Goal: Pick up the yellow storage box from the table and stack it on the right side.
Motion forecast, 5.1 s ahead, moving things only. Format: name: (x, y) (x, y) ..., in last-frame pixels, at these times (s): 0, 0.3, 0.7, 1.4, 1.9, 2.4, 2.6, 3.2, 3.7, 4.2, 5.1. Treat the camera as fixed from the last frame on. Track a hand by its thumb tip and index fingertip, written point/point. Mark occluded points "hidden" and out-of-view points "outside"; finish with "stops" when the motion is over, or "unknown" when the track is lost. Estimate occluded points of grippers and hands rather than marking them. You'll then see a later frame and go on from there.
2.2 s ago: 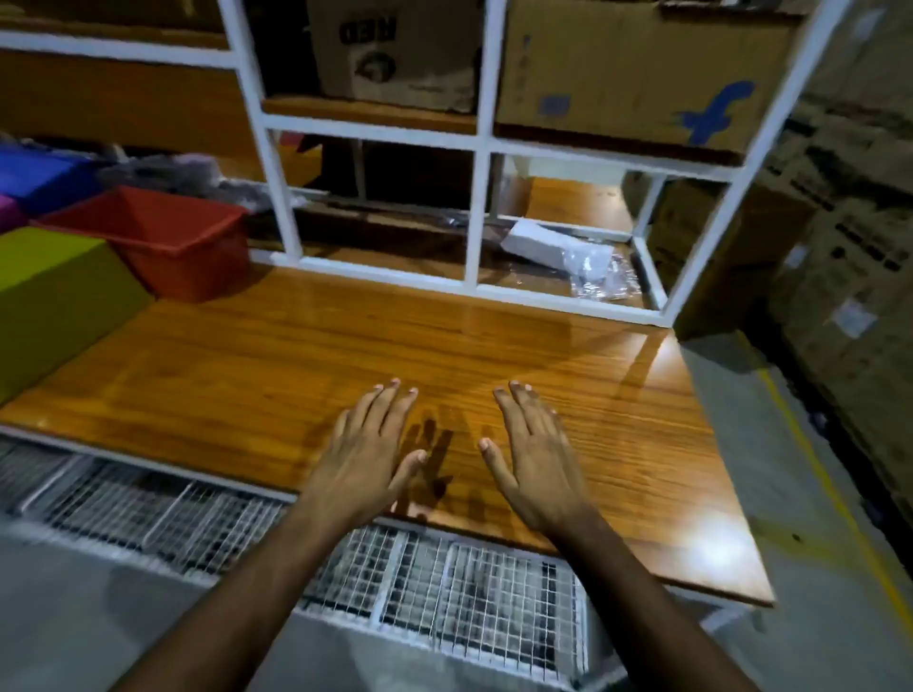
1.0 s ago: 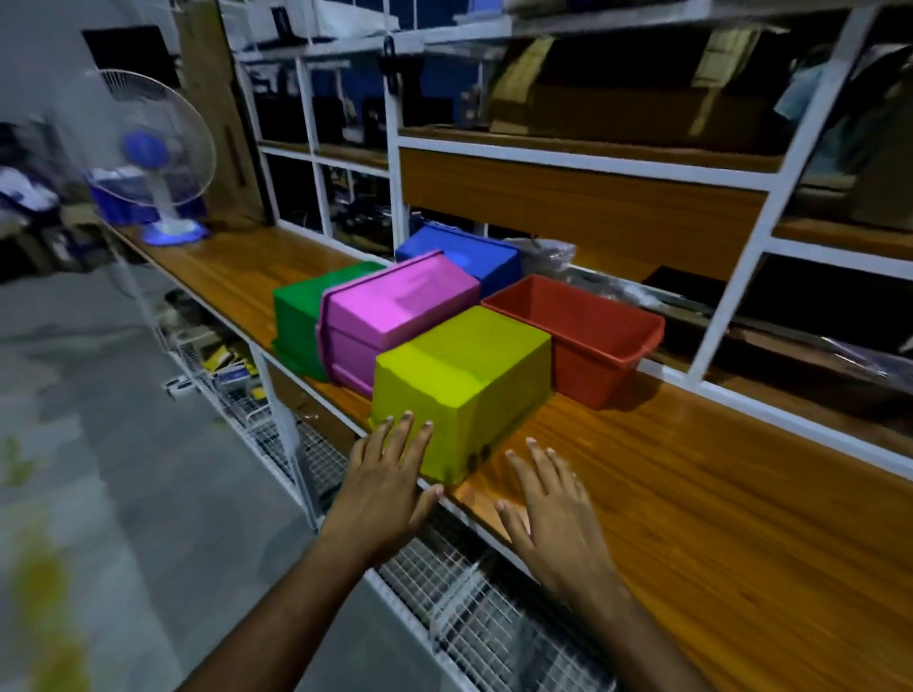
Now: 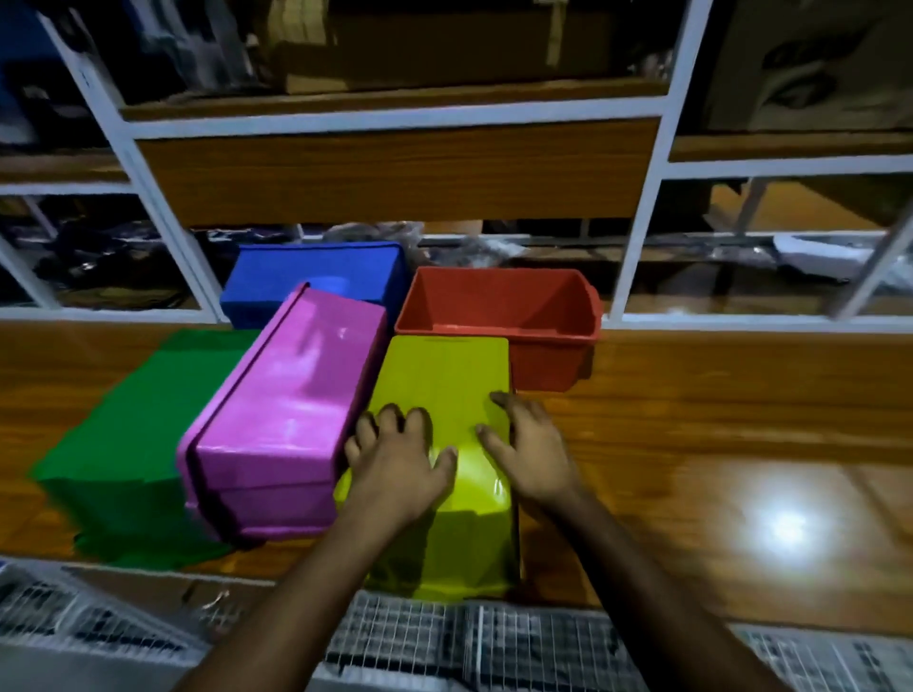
yellow storage box: (439, 457) (466, 460) (518, 465) (557, 454) (570, 441) (540, 452) (531, 453) (527, 468) (744, 539) outside outside
left hand: (454, 448)/(417, 424) (461, 441)/(440, 417) (507, 454)/(498, 426) (560, 380)/(537, 386) (511, 428)/(520, 418) (533, 397)/(509, 390) (476, 388)/(475, 396) (426, 456)/(445, 449) (641, 482)/(670, 467) outside outside
right hand: (479, 427)/(490, 396) (499, 432)/(510, 402) (574, 442)/(594, 409) (559, 389)/(554, 370) (587, 405)/(590, 387) (574, 387)/(563, 390) (609, 423)/(616, 410) (618, 454)/(609, 450) outside unknown

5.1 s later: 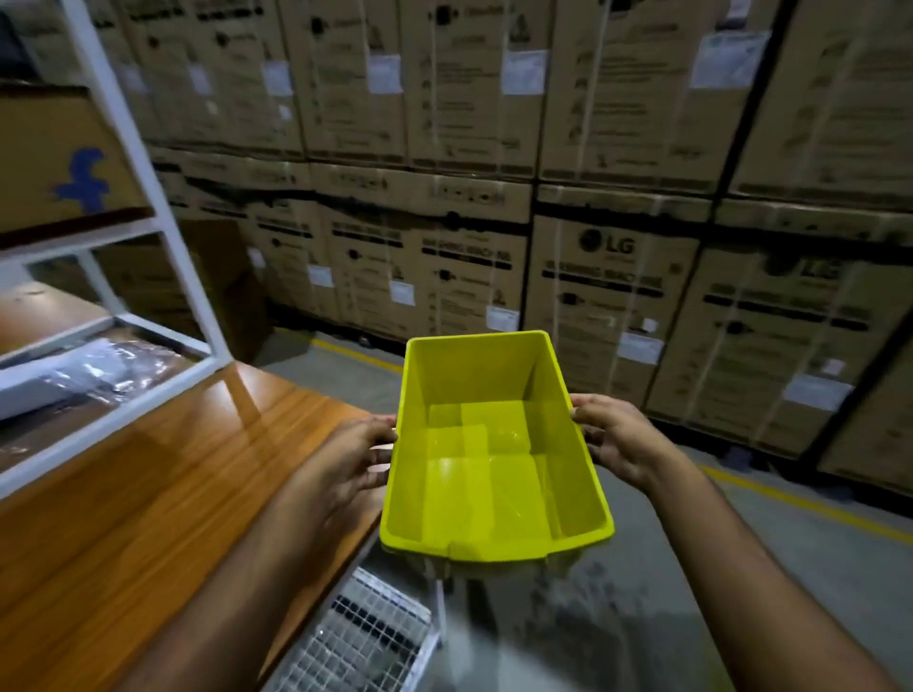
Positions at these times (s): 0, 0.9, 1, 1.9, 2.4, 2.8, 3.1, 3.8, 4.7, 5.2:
yellow storage box: (489, 449) (334, 403) (333, 414) (327, 406) (336, 406) (336, 411) stops
left hand: (398, 437)/(417, 425) (254, 448)/(242, 434) (253, 458)/(241, 448) (365, 351)/(339, 344) (382, 358)/(356, 341) (386, 354)/(362, 339) (386, 356)/(360, 341) (389, 354)/(365, 338) (388, 353)/(365, 338) (378, 345)/(361, 342)
right hand: (572, 418)/(553, 404) (362, 352)/(348, 347) (361, 360)/(346, 357) (372, 359)/(359, 359) (386, 373)/(371, 374) (392, 401)/(372, 401) (391, 405)/(373, 411) (388, 410)/(378, 419) (390, 407)/(372, 411) (389, 398)/(368, 398)

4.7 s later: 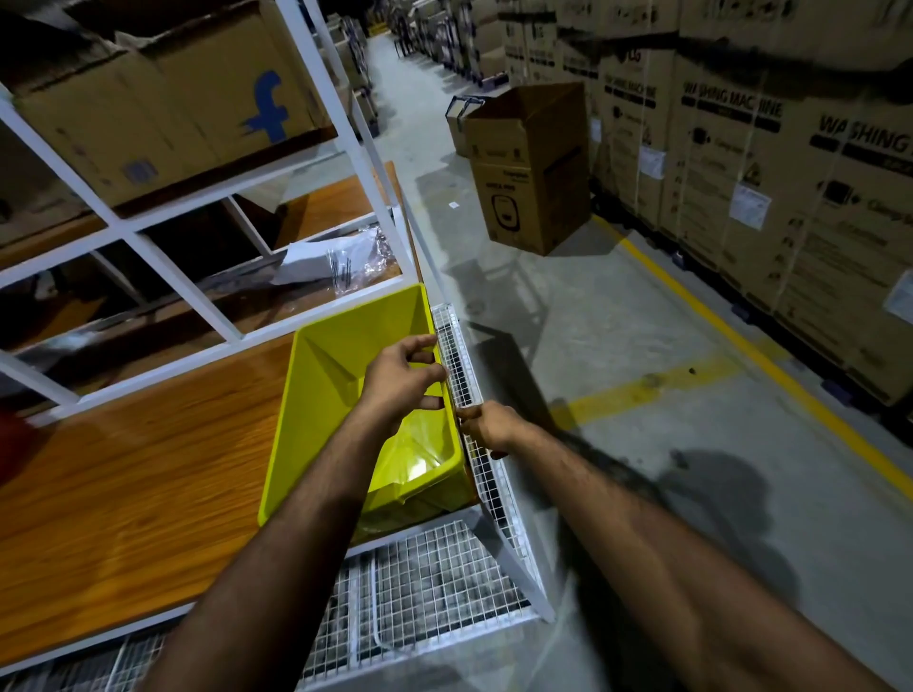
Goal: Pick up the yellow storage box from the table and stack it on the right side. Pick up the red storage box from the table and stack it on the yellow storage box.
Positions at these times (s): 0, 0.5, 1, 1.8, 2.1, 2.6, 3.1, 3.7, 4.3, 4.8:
red storage box: (13, 445) (13, 445) (13, 445) (13, 445) (13, 445) (13, 445) (13, 445) (26, 446) (66, 502) (77, 508)
left hand: (447, 371)/(439, 336) (437, 356)/(431, 340) (312, 357)/(304, 335) outside outside outside outside outside outside outside
right hand: (461, 424)/(450, 415) (464, 413)/(452, 398) (391, 331)/(390, 298) outside outside outside outside outside outside outside

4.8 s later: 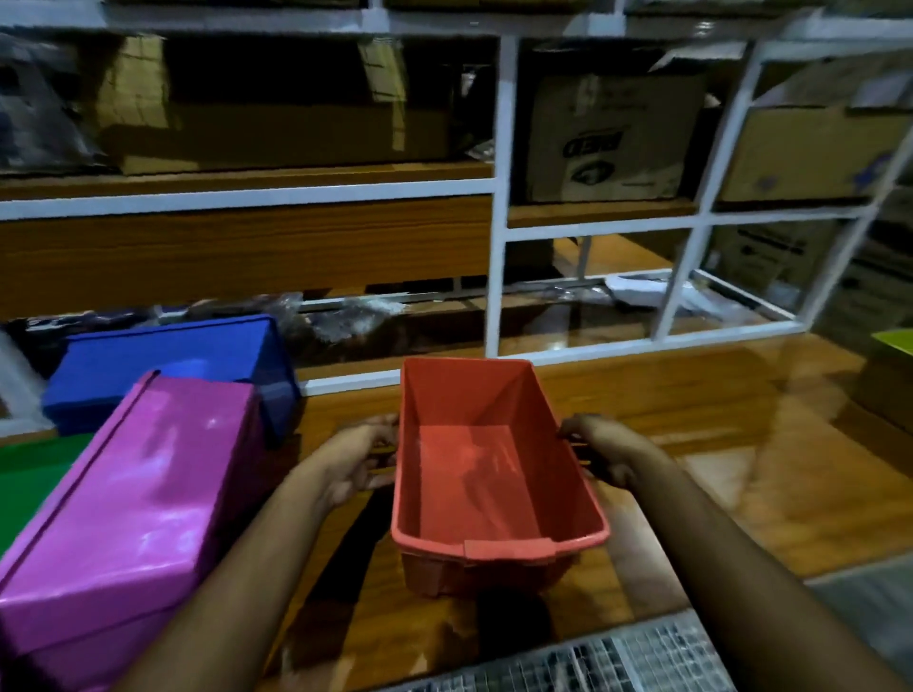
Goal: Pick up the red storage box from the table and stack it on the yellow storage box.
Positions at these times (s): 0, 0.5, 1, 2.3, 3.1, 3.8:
red storage box: (488, 471) (815, 584) outside outside outside outside
left hand: (400, 446)/(417, 421) (735, 495)/(766, 478) outside outside outside outside
right hand: (559, 435)/(556, 434) outside outside outside outside outside

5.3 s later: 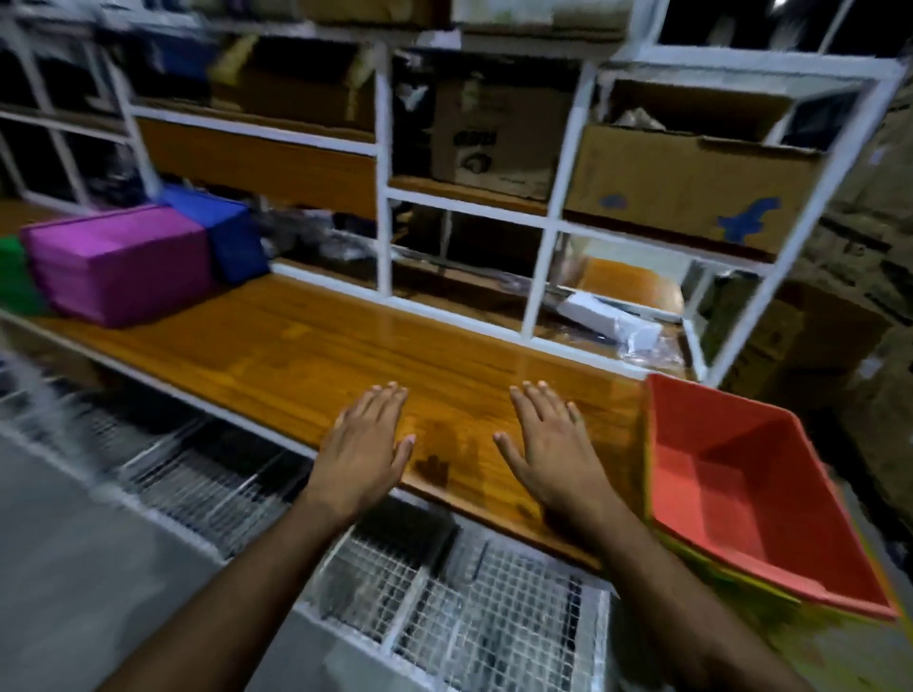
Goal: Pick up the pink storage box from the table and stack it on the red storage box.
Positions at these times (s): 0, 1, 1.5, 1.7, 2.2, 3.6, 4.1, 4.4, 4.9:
pink storage box: (121, 263) (121, 263) (121, 263) (117, 262) (151, 278) (220, 345) (229, 521) outside outside
left hand: (415, 430)/(404, 381) (0, 335)/outside (22, 227)/(25, 207) (57, 216)/(67, 205) (97, 225)/(114, 222) (153, 280)/(176, 281) (199, 403)/(204, 400) (226, 546)/(237, 562) outside
right hand: (497, 427)/(514, 381) (74, 322)/(108, 298) (81, 250)/(109, 235) (80, 228)/(107, 220) (119, 213)/(130, 223) (178, 329)/(182, 315) (110, 569)/(133, 536) outside outside

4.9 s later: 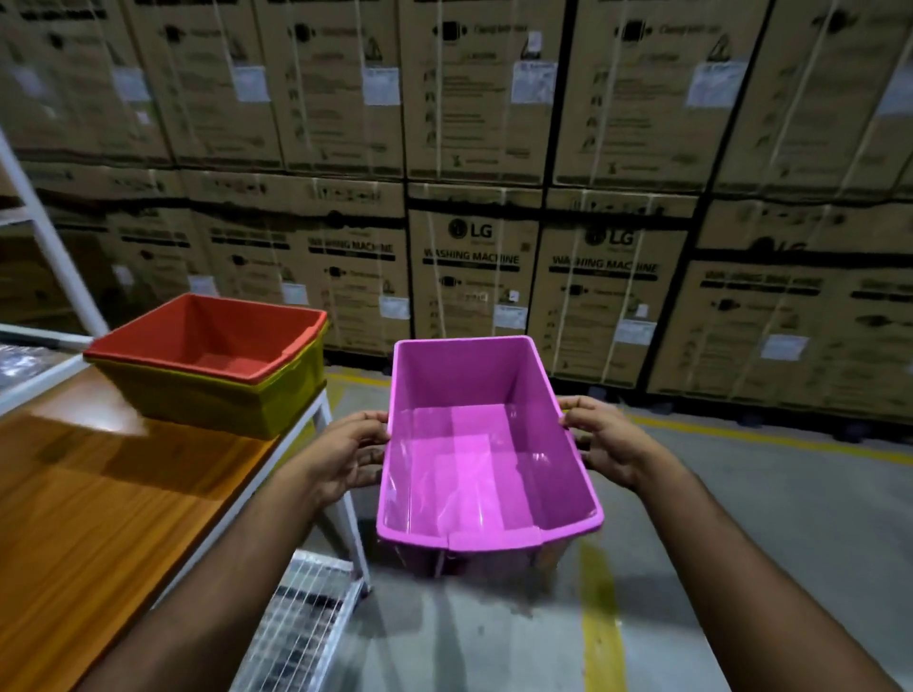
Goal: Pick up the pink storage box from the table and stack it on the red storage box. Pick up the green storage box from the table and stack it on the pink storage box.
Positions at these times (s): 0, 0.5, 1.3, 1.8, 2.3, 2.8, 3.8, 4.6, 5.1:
pink storage box: (482, 449) (411, 299) (201, 302) (194, 340) (196, 370) (196, 382) (190, 385) (180, 351) (180, 351)
left hand: (388, 439)/(401, 421) (342, 263)/(353, 251) (168, 252)/(171, 235) (162, 301)/(159, 284) (180, 343)/(175, 334) (184, 356)/(182, 349) (182, 358)/(182, 353) (161, 437)/(99, 431) unknown
right hand: (559, 429)/(547, 409) (471, 251)/(459, 244) (278, 214)/(252, 215) (253, 246)/(233, 246) (262, 287)/(245, 287) (267, 292)/(257, 295) (266, 291)/(254, 298) (234, 343)/(196, 329) outside

